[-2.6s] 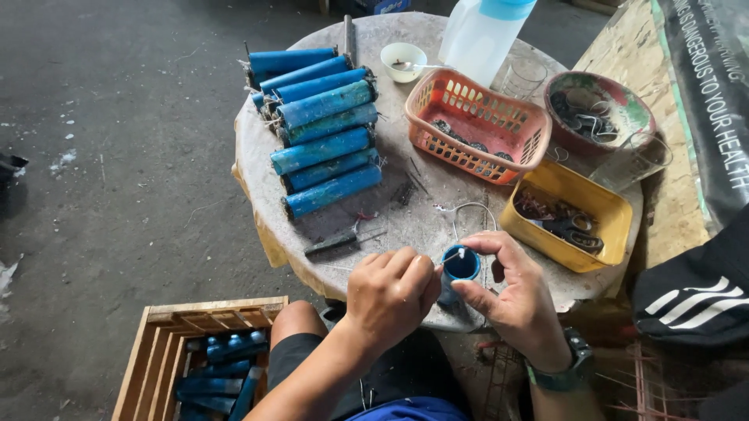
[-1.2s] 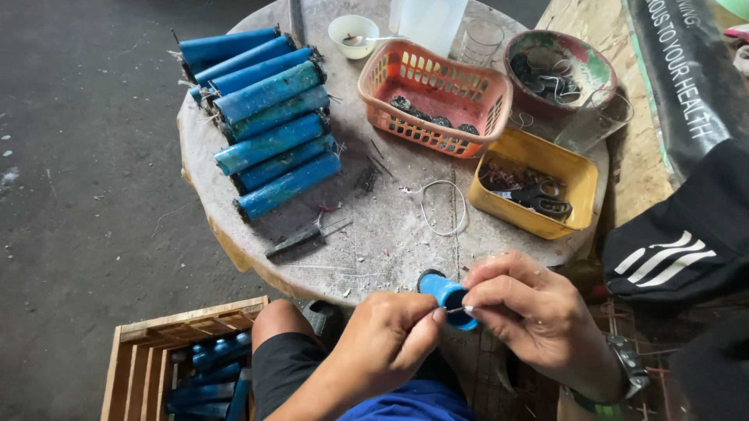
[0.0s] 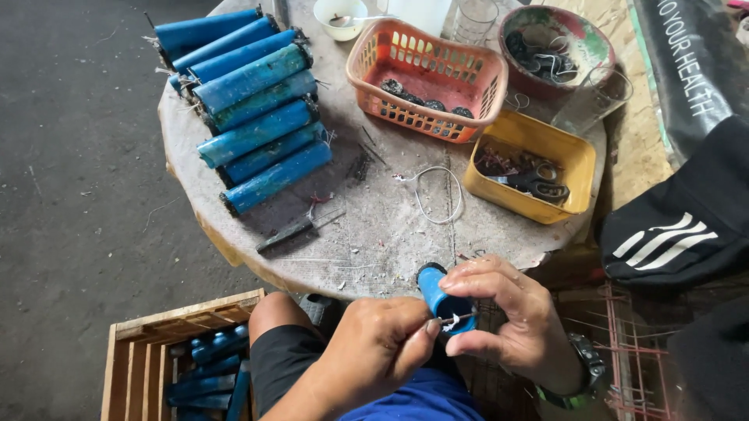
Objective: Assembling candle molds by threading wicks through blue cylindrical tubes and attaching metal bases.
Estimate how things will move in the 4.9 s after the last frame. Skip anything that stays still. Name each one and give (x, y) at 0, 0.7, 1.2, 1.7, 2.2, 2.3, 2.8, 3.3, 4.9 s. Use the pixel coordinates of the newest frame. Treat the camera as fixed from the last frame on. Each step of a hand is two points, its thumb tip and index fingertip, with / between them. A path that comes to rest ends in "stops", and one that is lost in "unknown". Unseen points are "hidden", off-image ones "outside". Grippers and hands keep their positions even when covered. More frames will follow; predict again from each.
blue cylindrical candle mold: (445, 299) (442, 301) (494, 263) (454, 259) (459, 271) (459, 275) (452, 275) (345, 207) (291, 149)
slatted wooden crate: (185, 365) (185, 365) (185, 365) (185, 365) (185, 365) (185, 365) (185, 365) (185, 365) (191, 416)
left hand: (435, 325)/(412, 342) (427, 330)/(399, 348) (391, 324)/(370, 251) (394, 304)/(383, 251) (380, 312)/(373, 267) (379, 312)/(371, 268) (380, 316)/(363, 266) (288, 243)/(281, 221) outside
right hand: (452, 352)/(451, 293) (447, 356)/(446, 293) (569, 250)/(543, 223) (509, 247)/(485, 232) (502, 274)/(493, 241) (502, 279)/(492, 244) (496, 276)/(483, 247) (440, 255)/(422, 197) (399, 258)/(400, 248)

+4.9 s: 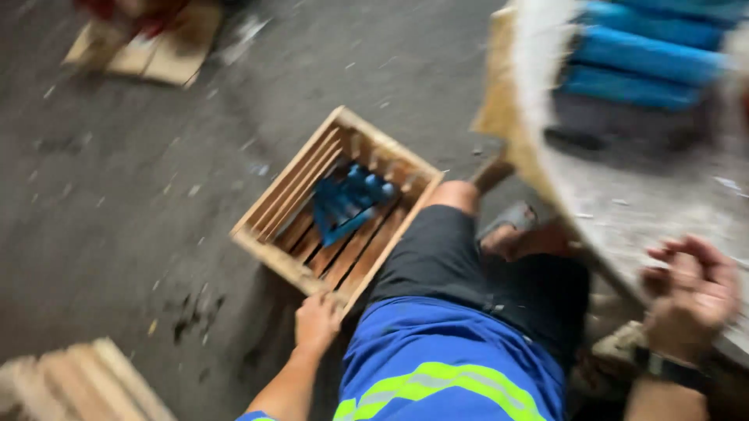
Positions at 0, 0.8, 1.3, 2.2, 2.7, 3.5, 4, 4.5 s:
slatted wooden crate: (337, 210) (361, 168) stops
right hand: (682, 250)/(694, 242) (658, 248)/(633, 250) outside/(743, 209) outside outside unknown

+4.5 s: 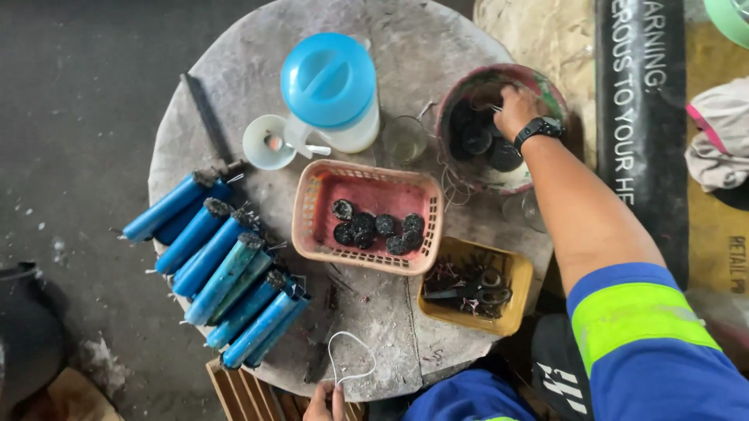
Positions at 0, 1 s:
bunch of white wicks: (496, 109) (451, 175)
left hand: (338, 383)/(341, 391) (331, 398)/(334, 402)
right hand: (503, 112)/(503, 99) (456, 177)/(454, 176)

